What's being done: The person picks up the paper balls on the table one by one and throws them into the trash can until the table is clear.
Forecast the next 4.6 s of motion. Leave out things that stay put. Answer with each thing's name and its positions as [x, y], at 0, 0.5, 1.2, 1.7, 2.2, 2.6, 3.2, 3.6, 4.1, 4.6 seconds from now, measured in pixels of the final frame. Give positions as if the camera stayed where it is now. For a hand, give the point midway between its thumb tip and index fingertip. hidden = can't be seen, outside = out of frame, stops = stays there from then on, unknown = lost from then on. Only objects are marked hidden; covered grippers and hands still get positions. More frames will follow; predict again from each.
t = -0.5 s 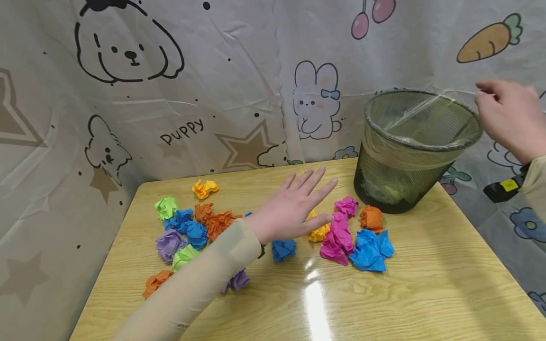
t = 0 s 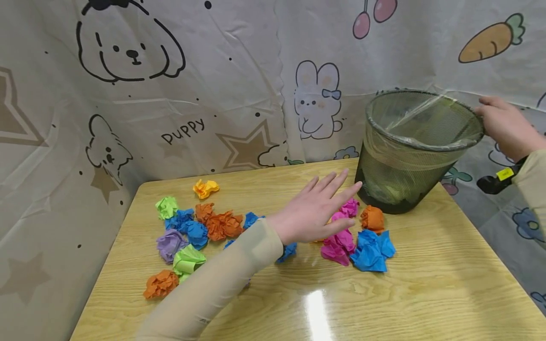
black mesh trash can with plastic liner: [412, 152] [410, 151] [367, 151] [329, 154] [297, 155] [282, 158] [274, 161] stops
left hand: [349, 201] [340, 194] [303, 150] [278, 132] [252, 130] [232, 130] [224, 120] [225, 125] stops
right hand: [470, 102] [449, 106] [402, 107] [362, 109] [331, 111] [316, 113] [299, 111] [298, 108] [301, 107] [328, 161]

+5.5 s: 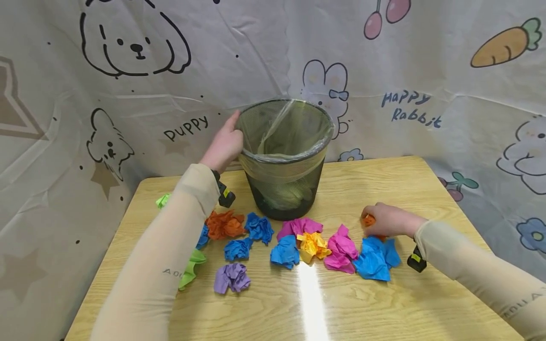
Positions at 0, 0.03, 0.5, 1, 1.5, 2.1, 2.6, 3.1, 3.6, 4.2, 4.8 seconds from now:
orange crumpled paper ball: [370, 222] [370, 222] [374, 195] [372, 133] [318, 112] [291, 129] [289, 135] hidden hidden hidden hidden
right hand: [354, 223] [354, 224] [355, 190] [355, 127] [304, 108] [276, 127] [272, 128] [273, 117] [302, 113] [348, 165] [351, 239]

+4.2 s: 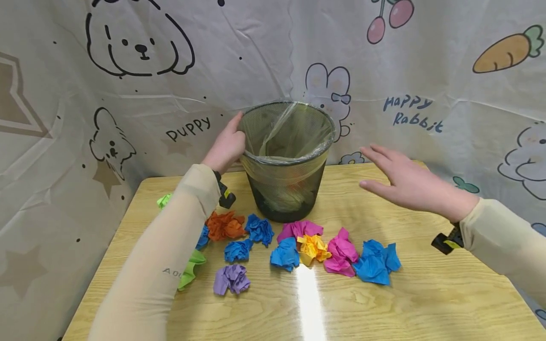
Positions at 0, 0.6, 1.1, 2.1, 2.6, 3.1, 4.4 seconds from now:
blue crumpled paper ball: [376, 262] [376, 262] [369, 262] [375, 251] [380, 220] [378, 174] [314, 117]
right hand: [350, 167] [351, 242] [351, 253] [360, 243] [367, 219] [363, 171] [302, 115]

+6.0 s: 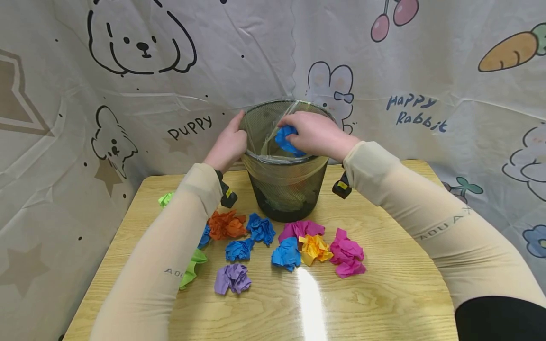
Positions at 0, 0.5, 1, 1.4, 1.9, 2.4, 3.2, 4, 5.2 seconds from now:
blue crumpled paper ball: [288, 139] [284, 194] stops
pink crumpled paper ball: [347, 253] [347, 253] [347, 253] [347, 253] [347, 253] [347, 253] [342, 259] [343, 256] [355, 191]
right hand: [275, 132] [276, 118] [298, 119] [320, 139] [333, 187] [329, 235] [325, 251] [332, 254] [347, 192]

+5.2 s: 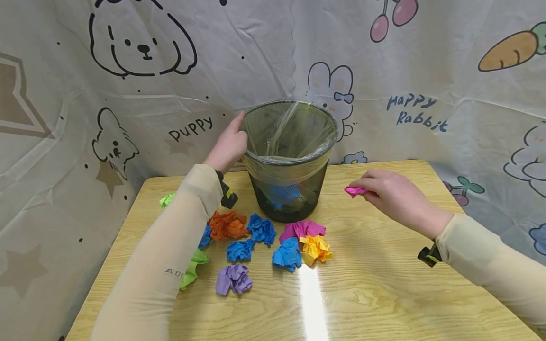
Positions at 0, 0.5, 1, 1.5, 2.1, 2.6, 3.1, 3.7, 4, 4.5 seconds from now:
pink crumpled paper ball: [355, 191] [358, 155] [345, 126] [318, 113] [289, 125] [285, 134] [286, 135] [308, 181] stops
right hand: [347, 192] [349, 156] [337, 126] [310, 114] [284, 123] [278, 133] [277, 131] [272, 126] [274, 124] [279, 132]

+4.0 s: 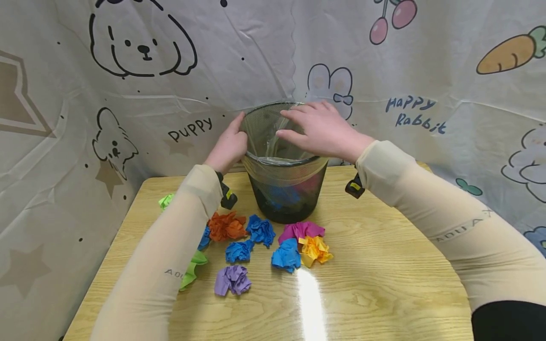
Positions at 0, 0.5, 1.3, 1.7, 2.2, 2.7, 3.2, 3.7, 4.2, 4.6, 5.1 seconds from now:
yellow crumpled paper ball: [315, 250] [315, 250] [315, 250] [315, 250] [315, 250] [312, 255] [311, 259] [312, 258] [315, 261] [317, 257] [322, 239]
right hand: [274, 125] [279, 133] [301, 170] [301, 207] [302, 239] [301, 252] [302, 257] [306, 260] [307, 260] [310, 258] [315, 239]

